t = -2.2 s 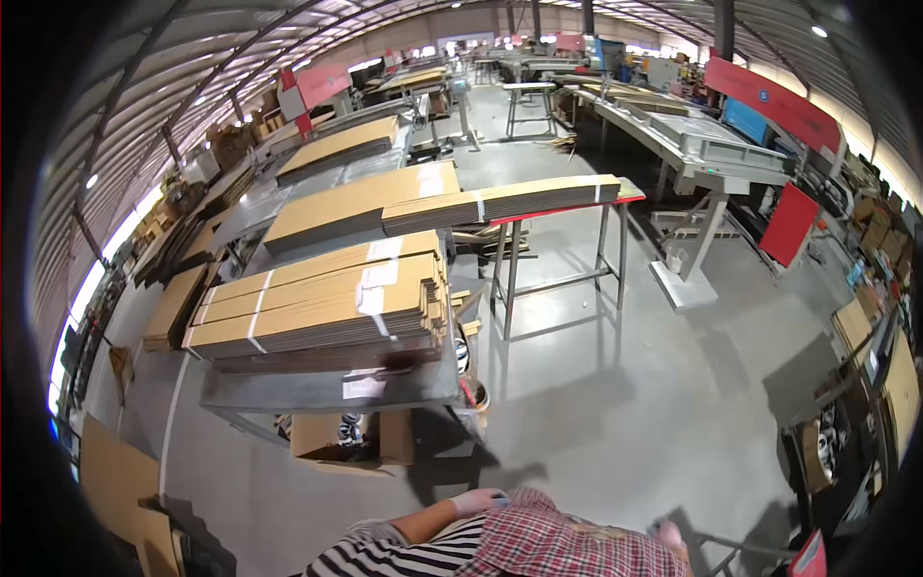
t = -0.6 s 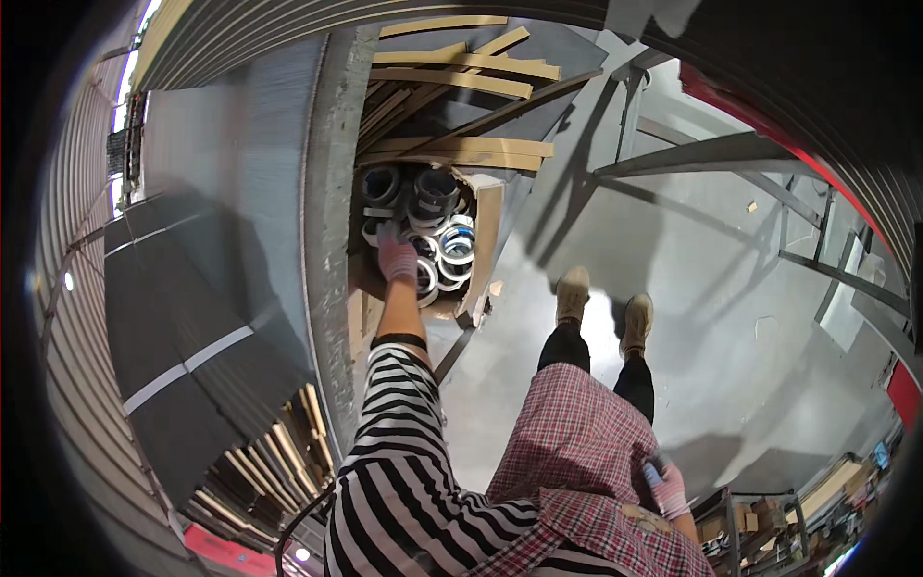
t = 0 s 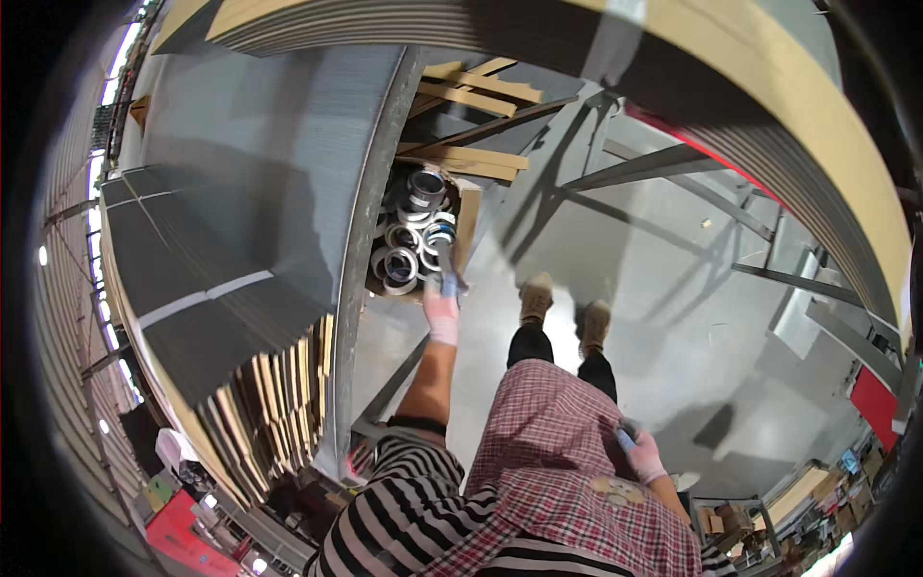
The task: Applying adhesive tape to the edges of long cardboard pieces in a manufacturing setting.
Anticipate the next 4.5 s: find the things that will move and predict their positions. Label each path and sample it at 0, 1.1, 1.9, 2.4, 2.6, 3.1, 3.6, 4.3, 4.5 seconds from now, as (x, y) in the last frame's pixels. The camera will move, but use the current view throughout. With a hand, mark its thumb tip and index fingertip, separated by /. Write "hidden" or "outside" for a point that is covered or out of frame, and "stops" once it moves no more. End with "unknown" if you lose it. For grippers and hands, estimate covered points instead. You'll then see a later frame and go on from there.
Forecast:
white tape roll: (446, 270) outside (757, 548) (824, 527) (829, 540) (801, 568) (807, 570) (801, 562) (791, 563)
left hand: (449, 275)/(453, 273) outside (754, 561)/(763, 524) (819, 529)/(820, 511) (820, 548)/(829, 529) outside/(800, 549) outside/(791, 567) outside/(786, 558) (789, 575)/(786, 554)
right hand: (620, 434)/(622, 422) outside (771, 550)/(778, 534) (833, 537)/(844, 515) unknown

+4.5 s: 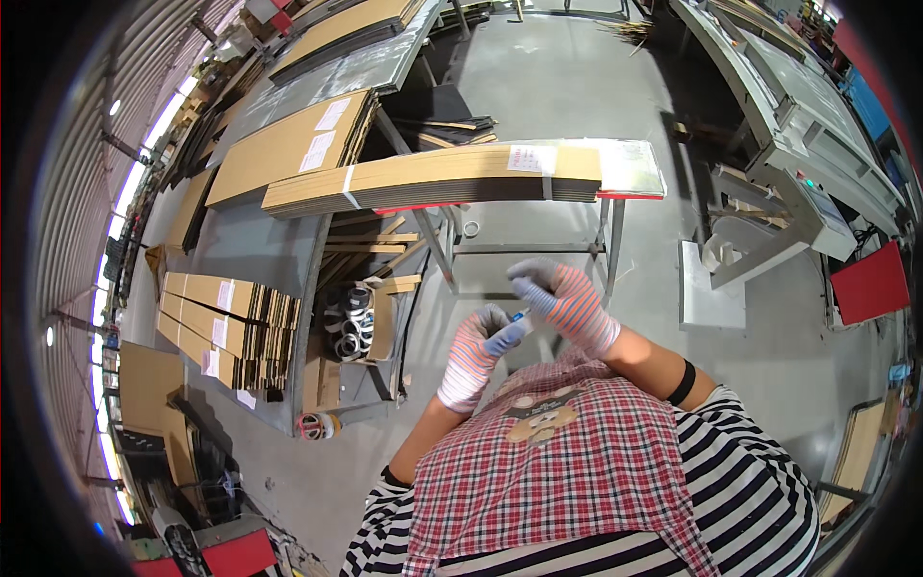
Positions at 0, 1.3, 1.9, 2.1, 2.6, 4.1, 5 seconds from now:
white tape roll: (525, 323) (523, 313) (524, 321) (516, 328) (485, 319) (474, 285) (503, 335)
left hand: (520, 324)/(518, 324) (502, 333)/(510, 328) (512, 331)/(511, 331) (503, 338)/(502, 336) (479, 334)/(452, 298) (482, 338)/(458, 315) (491, 340)/(501, 333)
right hand: (518, 288)/(515, 278) (522, 251)/(507, 254) (512, 283)/(498, 271) (509, 294)/(494, 293) (518, 363)/(495, 338) (485, 338)/(477, 314) (508, 310)/(503, 306)

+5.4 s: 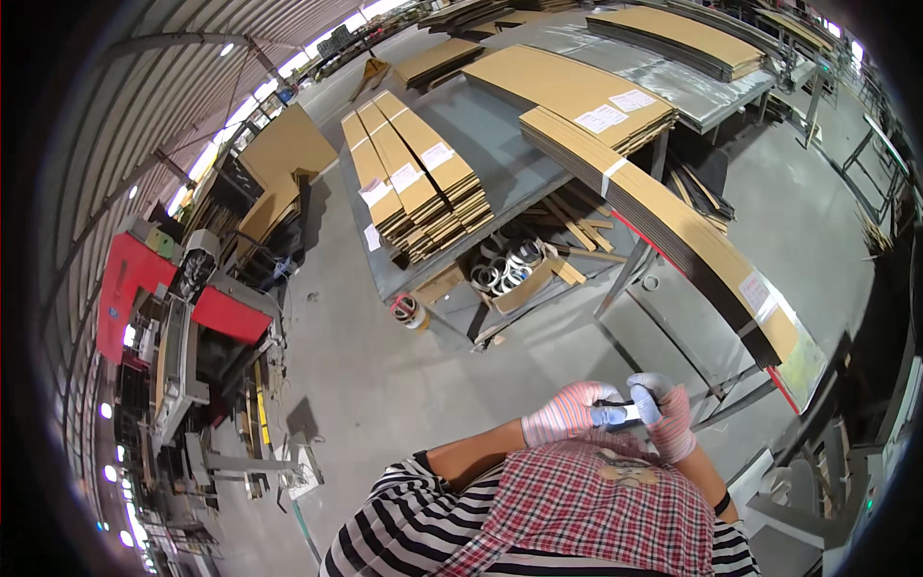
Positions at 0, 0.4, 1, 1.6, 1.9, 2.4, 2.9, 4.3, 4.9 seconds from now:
white tape roll: (623, 413) (547, 404) (373, 344) (347, 301) (335, 269) (345, 262) (336, 267) (355, 304) (514, 317)
flat metal knife: (401, 260) (401, 260) (378, 234) (366, 220) (328, 257) (327, 265) (324, 274) (356, 252) hidden
left hand: (623, 417)/(625, 415) (538, 411)/(549, 410) (365, 350)/(372, 356) (340, 311)/(347, 316) (334, 281)/(340, 279) (341, 282)/(346, 280) (333, 283)/(340, 279) (347, 302)/(355, 315) (509, 313)/(505, 325)
right hand: (635, 393)/(634, 384) (556, 377)/(552, 370) (396, 272)/(398, 258) (378, 254)/(380, 240) (354, 278)/(348, 259) (367, 277)/(350, 264) (360, 283)/(345, 271) (356, 294)/(365, 304) (518, 316)/(518, 323)

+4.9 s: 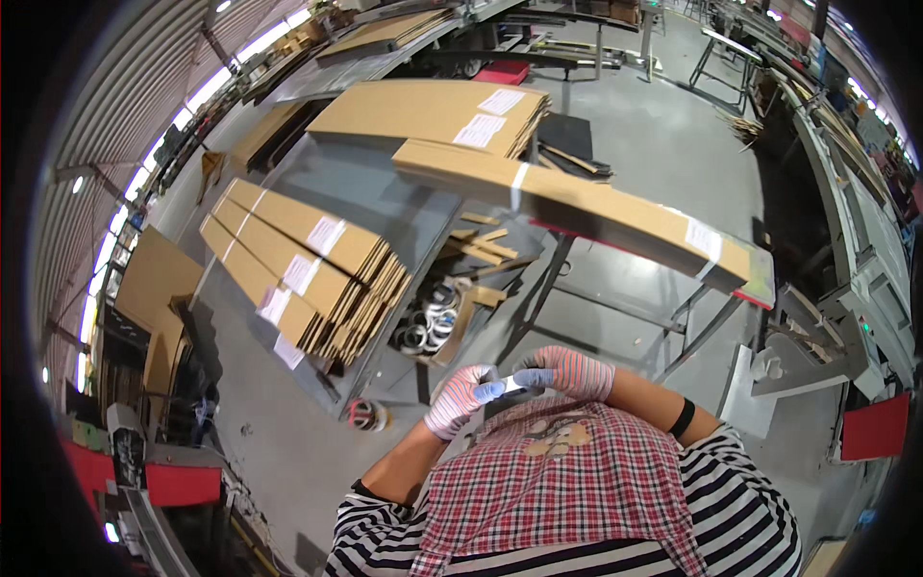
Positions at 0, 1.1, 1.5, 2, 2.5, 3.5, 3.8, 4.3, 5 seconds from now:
white tape roll: (511, 384) (611, 201) (594, 198) (540, 147) (545, 172) (523, 230) (514, 169) (541, 189) (700, 287)
bundle of long cardboard strips: (588, 209) (582, 226) (599, 224) (602, 190) (602, 190) (602, 190) (602, 190) (602, 190) (673, 230)
left hand: (504, 383)/(499, 395) (580, 235)/(577, 256) (588, 228)/(574, 254) (533, 158)/(527, 156) (528, 216)/(531, 226) (528, 225)/(523, 226) (534, 209)/(523, 203) (571, 193)/(565, 197) (627, 229)/(624, 202)
right hand: (521, 383)/(518, 388) (606, 199)/(614, 202) (594, 196)/(599, 197) (560, 164)/(544, 152) (549, 168)/(547, 168) (550, 214)/(535, 181) (533, 179)/(528, 170) (545, 186)/(541, 188) (695, 296)/(683, 301)

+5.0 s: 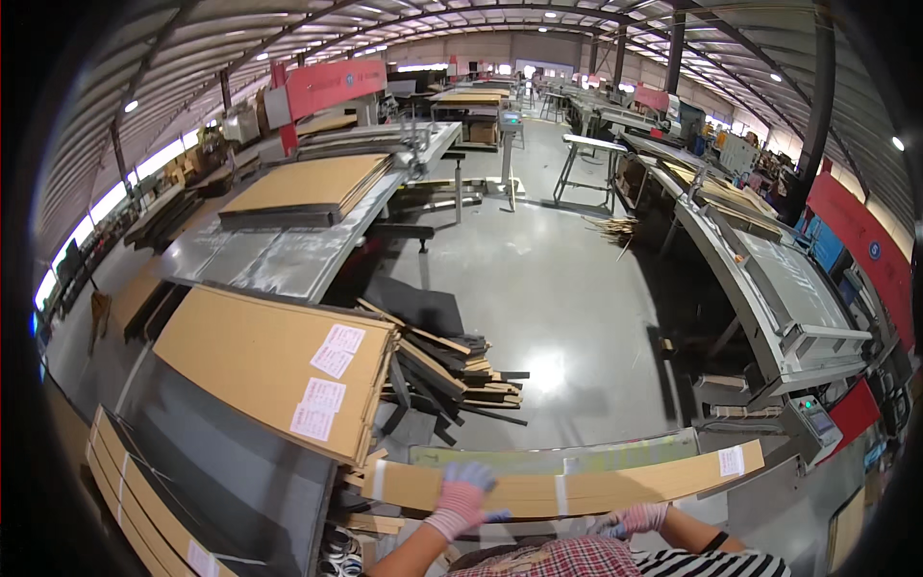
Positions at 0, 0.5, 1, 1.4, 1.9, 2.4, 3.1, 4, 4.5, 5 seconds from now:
white tape roll: (609, 527) (669, 531) hidden hidden hidden hidden (527, 421) (466, 453) (466, 453) (466, 430)
bundle of long cardboard strips: (562, 490) (625, 499) outside outside outside (398, 531) (195, 477) stops
bundle of long cardboard strips: (245, 397) (245, 397) (245, 397) (245, 397) (245, 397) (245, 397) (245, 397) (253, 401) (275, 414) (304, 419)
left hand: (505, 505)/(495, 471) (610, 528)/(628, 470) outside outside (557, 572)/(545, 522) (378, 547)/(373, 500) (292, 485)/(273, 473) (308, 434)/(304, 421) (371, 464)/(362, 448) (377, 458)/(365, 441)
right hand: (604, 540)/(592, 542) (678, 505)/(663, 498) outside/(496, 564) outside (858, 358)/(843, 335) (617, 512)/(597, 501) (502, 437)/(514, 428) (375, 443)/(380, 438) (419, 443)/(404, 459) (485, 448)/(477, 442)

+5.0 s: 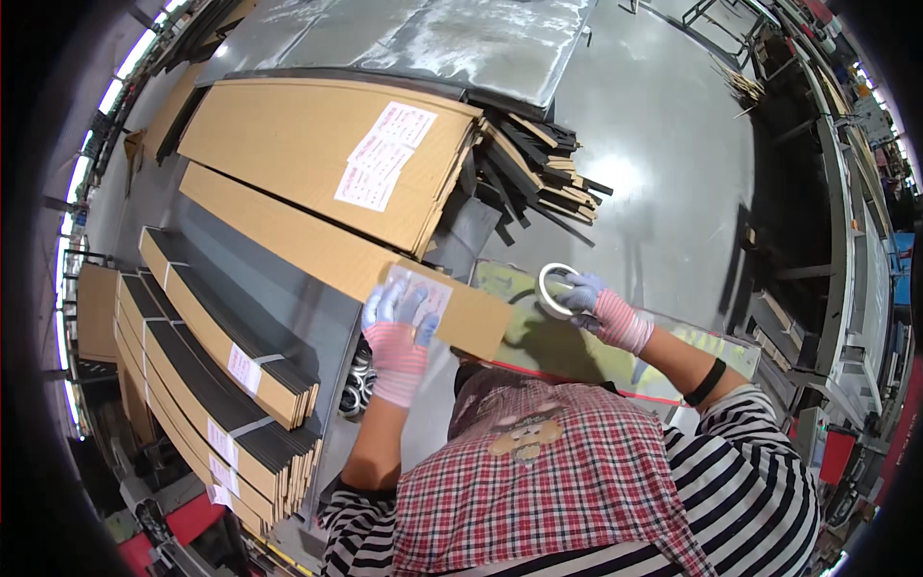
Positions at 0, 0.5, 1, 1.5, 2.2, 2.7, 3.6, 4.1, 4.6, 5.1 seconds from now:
white tape roll: (560, 288) (470, 305) (461, 258) (463, 250) (466, 239) (480, 245) (614, 307) (491, 264) (469, 237) (503, 266)
bundle of long cardboard strips: (339, 260) (303, 253) (303, 253) (303, 253) (303, 253) (279, 235) (449, 295) (432, 284) (407, 291) (407, 291)
left hand: (439, 320)/(425, 293) (475, 340)/(475, 338) (463, 334)/(459, 333) (450, 327)/(455, 319) (458, 310)/(421, 289) (465, 308)/(444, 285) (518, 349)/(494, 344) (471, 337)/(448, 324) (447, 343)/(450, 351) (467, 322)/(461, 302)
right hand: (576, 322)/(569, 310) (502, 343)/(491, 328) (477, 353)/(449, 298) (465, 355)/(439, 305) (462, 262)/(456, 255) (483, 257)/(481, 254) (612, 316)/(606, 311) (503, 291)/(478, 281) (472, 249)/(467, 242) (474, 353)/(449, 303)

